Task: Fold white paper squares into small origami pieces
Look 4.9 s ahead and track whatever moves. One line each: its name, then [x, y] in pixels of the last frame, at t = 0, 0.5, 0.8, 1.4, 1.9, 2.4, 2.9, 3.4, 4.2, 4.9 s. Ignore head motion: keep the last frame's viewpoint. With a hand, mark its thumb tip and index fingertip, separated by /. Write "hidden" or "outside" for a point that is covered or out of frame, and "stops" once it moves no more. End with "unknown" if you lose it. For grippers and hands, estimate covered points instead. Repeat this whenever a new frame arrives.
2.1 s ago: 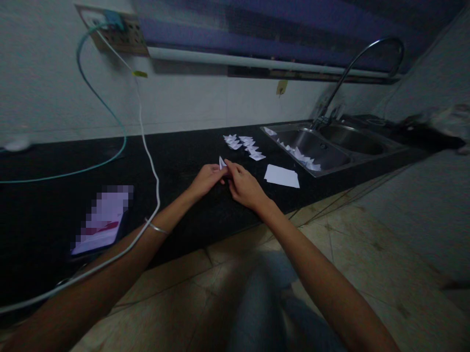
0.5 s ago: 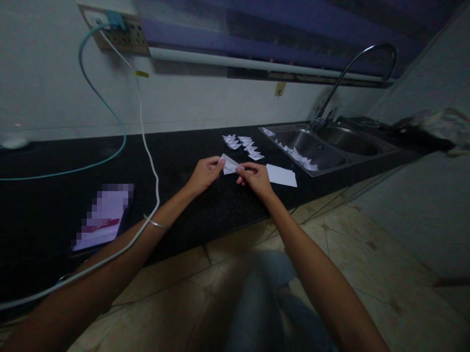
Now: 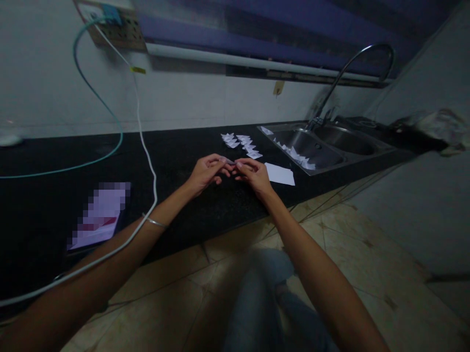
white paper origami piece: [229, 163] [231, 163] [232, 163] [232, 162] [231, 162] [230, 162] [229, 163] [226, 164] [225, 168] [225, 176]
left hand: [229, 160]/[229, 164] [229, 161]/[231, 165] [228, 163]/[229, 164] [228, 164]/[227, 164] [227, 163]/[228, 155] [227, 162]/[225, 154] [230, 163]/[225, 177] [228, 161]/[223, 173] [224, 157]/[218, 172] [226, 164]/[221, 175]
right hand: [237, 164]/[236, 163] [238, 163]/[237, 165] [239, 162]/[237, 166] [238, 163]/[237, 164] [238, 163]/[237, 165] [235, 167]/[239, 167] [231, 170]/[236, 170] [226, 174]/[230, 176] [224, 179]/[226, 185] [228, 172]/[230, 178]

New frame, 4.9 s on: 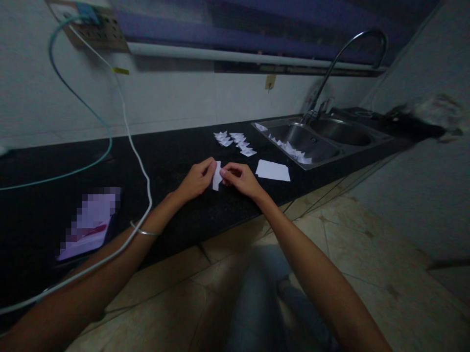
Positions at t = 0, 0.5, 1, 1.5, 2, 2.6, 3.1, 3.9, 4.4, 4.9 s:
white paper origami piece: [217, 176] [219, 176] [218, 178] [218, 181] [221, 175] [225, 168] [223, 165] [219, 166] [218, 167] [222, 175]
left hand: [217, 164]/[213, 175] [220, 165]/[214, 176] [218, 167]/[213, 177] [220, 169]/[214, 177] [225, 174]/[217, 184] [224, 173]/[216, 184] [212, 153]/[209, 170] [224, 163]/[216, 173] [220, 158]/[217, 170] [223, 167]/[220, 175]
right hand: [219, 171]/[222, 178] [220, 171]/[222, 178] [219, 171]/[222, 178] [218, 174]/[220, 178] [223, 167]/[225, 173] [227, 163]/[228, 166] [228, 162]/[228, 162] [227, 168]/[226, 158] [223, 172]/[224, 170] [223, 171]/[224, 168]

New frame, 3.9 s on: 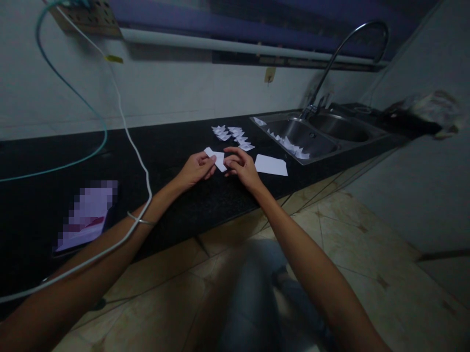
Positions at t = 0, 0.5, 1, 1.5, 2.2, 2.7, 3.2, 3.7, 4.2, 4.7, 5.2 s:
white paper origami piece: [217, 159] [216, 161] [220, 168] [220, 173] [221, 168] [220, 171] [219, 167] stops
left hand: [222, 157]/[214, 166] [218, 151]/[215, 163] [221, 160]/[218, 169] [225, 172]/[224, 175] [221, 167]/[219, 171] [223, 166]/[219, 168] [218, 163]/[218, 170] [222, 165]/[223, 163] [221, 164]/[223, 162] [225, 171]/[225, 166] [220, 163]/[218, 168]
right hand: [225, 162]/[224, 152] [221, 166]/[222, 164] [221, 164]/[222, 162] [220, 164]/[222, 163] [222, 161]/[226, 162] [222, 163]/[225, 163] [220, 161]/[225, 162] [221, 161]/[224, 162] [221, 159]/[222, 167] [224, 165]/[224, 168] [225, 159]/[227, 161]

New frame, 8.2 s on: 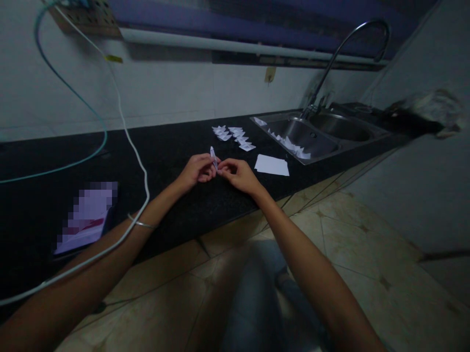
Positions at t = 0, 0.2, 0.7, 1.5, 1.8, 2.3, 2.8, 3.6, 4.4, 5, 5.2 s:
white paper origami piece: [214, 159] [214, 159] [216, 157] [221, 156] [217, 152] [218, 161] [217, 159] [211, 157] [215, 154] [223, 156] [223, 156]
left hand: [217, 159]/[219, 163] [216, 160]/[219, 163] [221, 168]/[219, 167] [223, 167]/[218, 167] [221, 162]/[216, 163] [224, 158]/[219, 167] [221, 154]/[219, 167] [217, 152]/[212, 165] [222, 155]/[219, 162] [218, 156]/[215, 150] [225, 165]/[222, 152]
right hand: [217, 172]/[216, 171] [218, 172]/[217, 171] [221, 168]/[220, 173] [221, 167]/[225, 177] [223, 161]/[225, 164] [220, 168]/[223, 173] [224, 164]/[219, 160] [219, 168]/[224, 166] [224, 163]/[223, 164] [228, 163]/[230, 168] [229, 164]/[231, 168]

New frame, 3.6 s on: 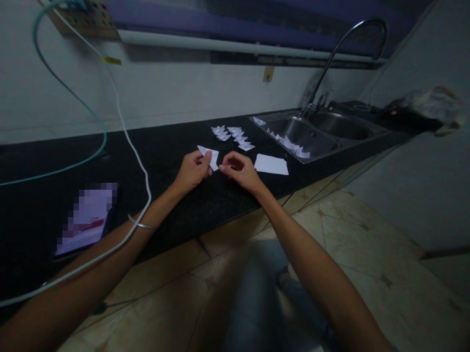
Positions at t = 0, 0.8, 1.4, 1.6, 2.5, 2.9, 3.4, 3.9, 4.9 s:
white paper origami piece: [210, 156] [214, 154] [222, 156] [222, 156] [217, 162] [220, 167] [217, 172] [219, 169] [223, 167]
left hand: [216, 152]/[211, 165] [221, 155]/[218, 162] [217, 156]/[214, 150] [224, 164]/[221, 151] [226, 166]/[219, 165] [222, 158]/[217, 167] [221, 154]/[214, 172] [225, 160]/[220, 171] [225, 169]/[222, 176]
right hand: [218, 168]/[223, 166] [223, 162]/[222, 164] [227, 163]/[229, 167] [228, 164]/[230, 168] [219, 170]/[222, 168] [224, 171]/[221, 170] [222, 176]/[219, 177] [218, 171]/[219, 175] [227, 170]/[225, 168]

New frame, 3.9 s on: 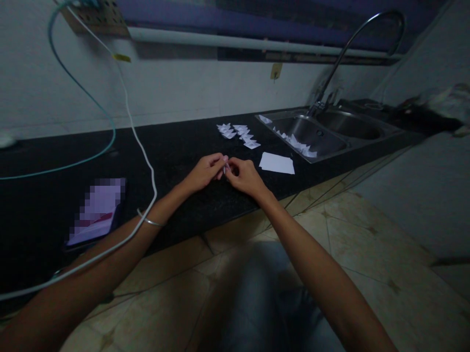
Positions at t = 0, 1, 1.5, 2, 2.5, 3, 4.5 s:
left hand: [231, 158]/[225, 169] [231, 166]/[228, 174] [232, 171]/[226, 177] [233, 167]/[223, 179] [230, 163]/[221, 173] [225, 163]/[223, 154] [225, 160]/[223, 156]
right hand: [224, 168]/[224, 173] [233, 168]/[231, 166] [227, 166]/[230, 166] [228, 163]/[231, 164] [228, 164]/[232, 156] [230, 160]/[229, 157] [228, 159]/[235, 159]

